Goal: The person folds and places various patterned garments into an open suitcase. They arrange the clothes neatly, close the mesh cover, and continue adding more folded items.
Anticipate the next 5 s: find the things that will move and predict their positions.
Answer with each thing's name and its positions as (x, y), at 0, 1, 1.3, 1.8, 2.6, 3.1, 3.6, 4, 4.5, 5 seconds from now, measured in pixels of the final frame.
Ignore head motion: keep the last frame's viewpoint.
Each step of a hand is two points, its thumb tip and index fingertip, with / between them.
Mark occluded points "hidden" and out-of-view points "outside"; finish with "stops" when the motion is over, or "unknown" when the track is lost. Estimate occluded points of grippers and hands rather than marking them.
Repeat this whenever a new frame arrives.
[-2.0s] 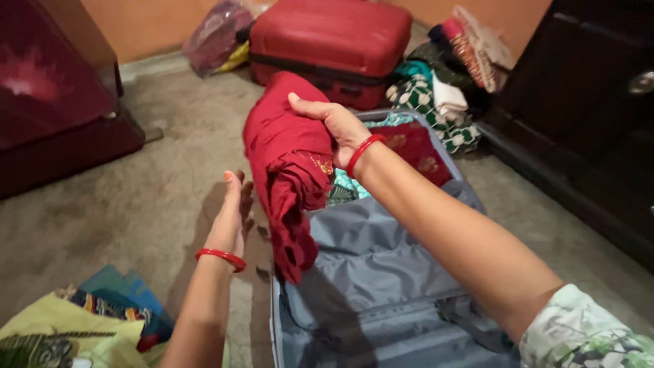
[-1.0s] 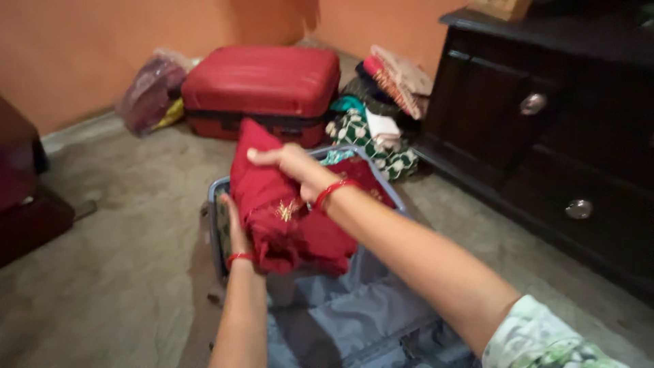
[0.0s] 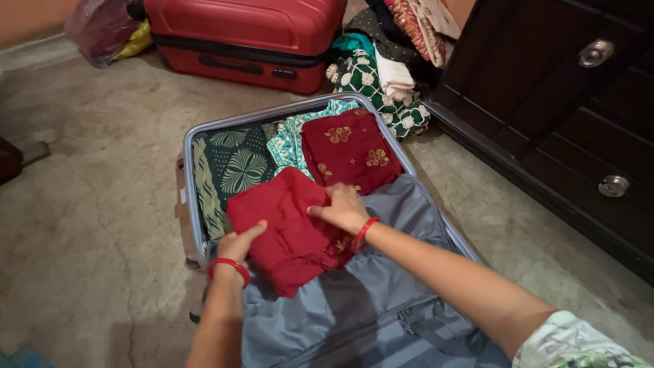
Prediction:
plain red folded garment: (288, 229) (240, 199) (243, 193) stops
left hand: (261, 222)/(255, 224) (220, 207)/(184, 192) (240, 200)/(215, 179) (279, 232)/(233, 186) (266, 245)/(233, 193) (252, 241)/(230, 207) (185, 277)/(175, 256) (99, 356)/(83, 329) outside outside
right hand: (310, 210)/(328, 189) (283, 188)/(296, 160) (259, 204)/(258, 162) (296, 228)/(261, 178) (305, 222)/(268, 185) (291, 206)/(263, 190) (235, 250)/(219, 245) (162, 305)/(142, 304) (88, 365)/(83, 362) outside

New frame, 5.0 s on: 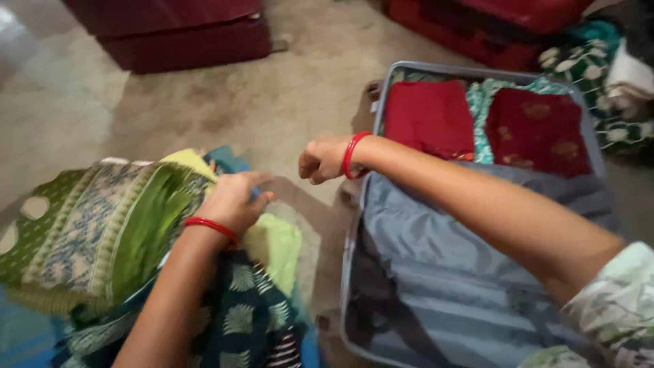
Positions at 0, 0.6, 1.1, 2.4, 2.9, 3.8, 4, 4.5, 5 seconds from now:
dark green fan-patterned garment: (220, 317) (220, 317) (220, 317) (303, 212) (373, 95) (425, 121) (440, 131) (456, 122) (462, 122)
left hand: (270, 197)/(270, 180) (266, 323)/(245, 271) (261, 344)/(259, 286) (248, 178)/(235, 162) (331, 117)/(303, 107) (398, 97)/(388, 94) (413, 109)/(408, 103) (428, 134)/(402, 107) (432, 130)/(421, 102)
right hand: (313, 185)/(301, 178) (286, 276)/(273, 269) (295, 294)/(286, 287) (304, 184)/(292, 169) (444, 63)/(428, 55) (495, 115)/(481, 100) (505, 125)/(506, 108) (502, 129)/(524, 110) (514, 125)/(535, 99)

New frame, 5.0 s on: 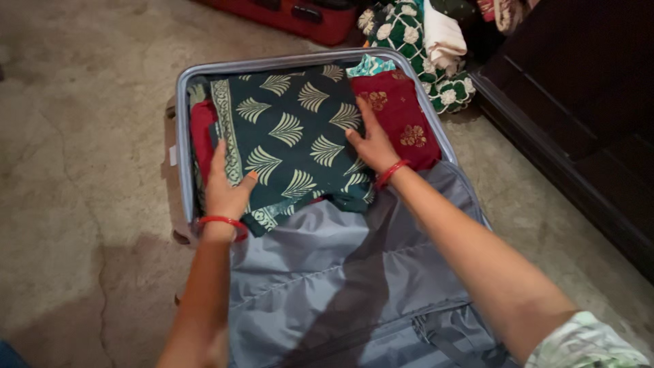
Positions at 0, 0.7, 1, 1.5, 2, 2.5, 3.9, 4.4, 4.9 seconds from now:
dark green fan-patterned garment: (291, 141) (305, 141) (305, 141) (305, 141) (297, 125) (277, 123) (271, 131) stops
left hand: (255, 172)/(223, 138) (281, 152)/(252, 127) (307, 113)/(277, 84) (317, 117)/(282, 89) (299, 125)/(233, 105) (236, 130)/(199, 123) (278, 211)/(236, 137) (263, 222)/(238, 147) (245, 212)/(189, 172)
right hand: (346, 129)/(356, 93) (352, 121)/(356, 95) (321, 117)/(327, 81) (317, 120)/(325, 85) (324, 115)/(358, 75) (331, 115)/(354, 78) (326, 194)/(311, 125) (336, 206)/(311, 134) (348, 181)/(344, 141)

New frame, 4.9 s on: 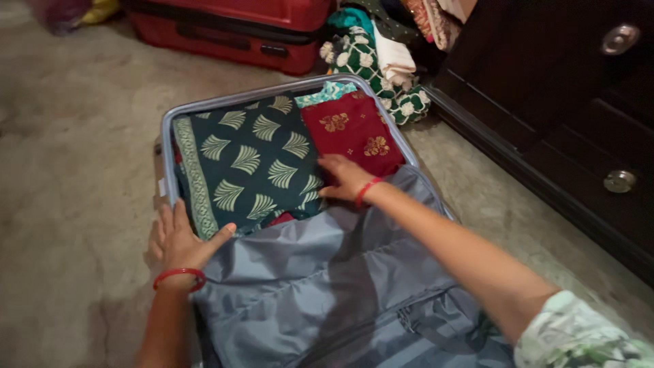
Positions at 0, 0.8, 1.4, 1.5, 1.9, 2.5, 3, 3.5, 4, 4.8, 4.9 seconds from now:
gray mesh suitcase cover flap: (327, 264) (336, 264) (334, 270) (327, 260) (299, 179) (279, 148) (276, 154) (263, 156) (271, 164) stops
left hand: (231, 233)/(178, 203) (216, 254)/(191, 249) (198, 266)/(190, 275) (176, 245)/(181, 250) (147, 185)/(167, 174) (239, 180)/(202, 155) (242, 176)/(200, 158) (175, 193)/(179, 175) (270, 200)/(253, 174) (299, 200)/(292, 172) (299, 210)/(287, 176)
right hand: (324, 196)/(317, 161) (430, 195)/(433, 173) (427, 192)/(425, 198) (430, 175)/(430, 174) (425, 108)/(398, 110) (324, 166)/(334, 128) (309, 180)/(307, 144) (294, 196)/(288, 155) (300, 191)/(300, 172) (316, 181)/(314, 168) (325, 194)/(319, 174)

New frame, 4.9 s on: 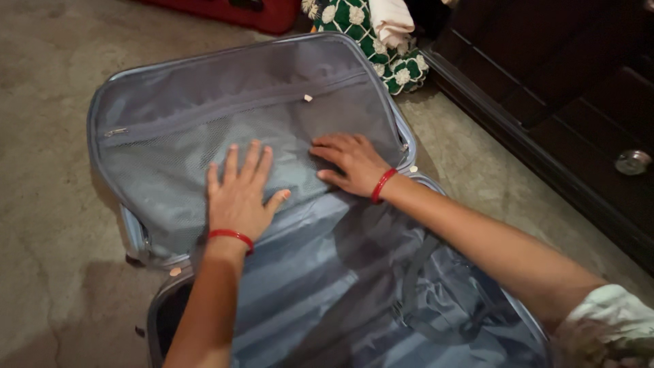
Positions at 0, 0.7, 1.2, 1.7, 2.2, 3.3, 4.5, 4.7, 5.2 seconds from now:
gray mesh suitcase cover flap: (245, 135) (245, 135) (245, 135) (245, 135) (255, 137) (260, 141) stops
left hand: (289, 193)/(275, 152) (155, 253)/(148, 234) (163, 239)/(156, 225) (164, 246)/(164, 229) (158, 238)/(149, 216) (163, 244)/(141, 213) (136, 202)/(144, 203) (141, 200)/(131, 198) (139, 177)/(108, 163)
right hand: (320, 174)/(312, 150) (210, 232)/(177, 207) (207, 226)/(182, 203) (209, 226)/(180, 205) (178, 233)/(148, 226) (177, 249)/(157, 230) (149, 199)/(146, 194) (142, 176)/(136, 169) (135, 177)/(128, 159)

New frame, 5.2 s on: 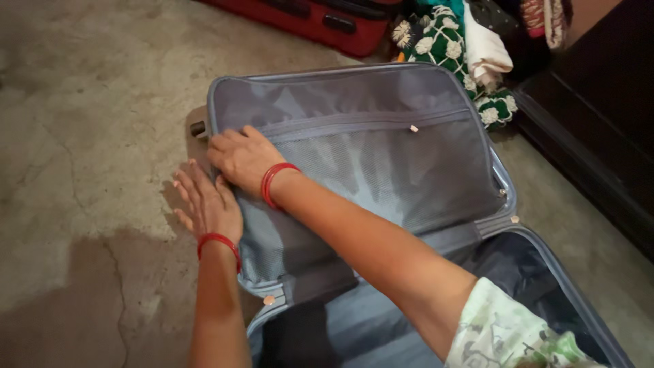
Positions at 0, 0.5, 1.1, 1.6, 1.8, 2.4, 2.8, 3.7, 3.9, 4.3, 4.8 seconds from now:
left hand: (221, 179)/(190, 160) (224, 179)/(203, 146) (211, 167)/(202, 124) (222, 156)/(209, 127) (219, 159)/(210, 125) (217, 154)/(208, 123) (214, 155)/(204, 125) (382, 126)/(352, 90) (381, 128)/(351, 93) stops
right hand: (222, 179)/(217, 159) (219, 119)/(215, 111) (205, 122)/(203, 109) (221, 85)/(222, 81) (222, 84)/(225, 74) (345, 65)/(355, 64) (400, 66)/(401, 65) (388, 61)/(393, 63) (404, 58)/(406, 56) (439, 65)/(444, 63) (439, 58)/(434, 53)

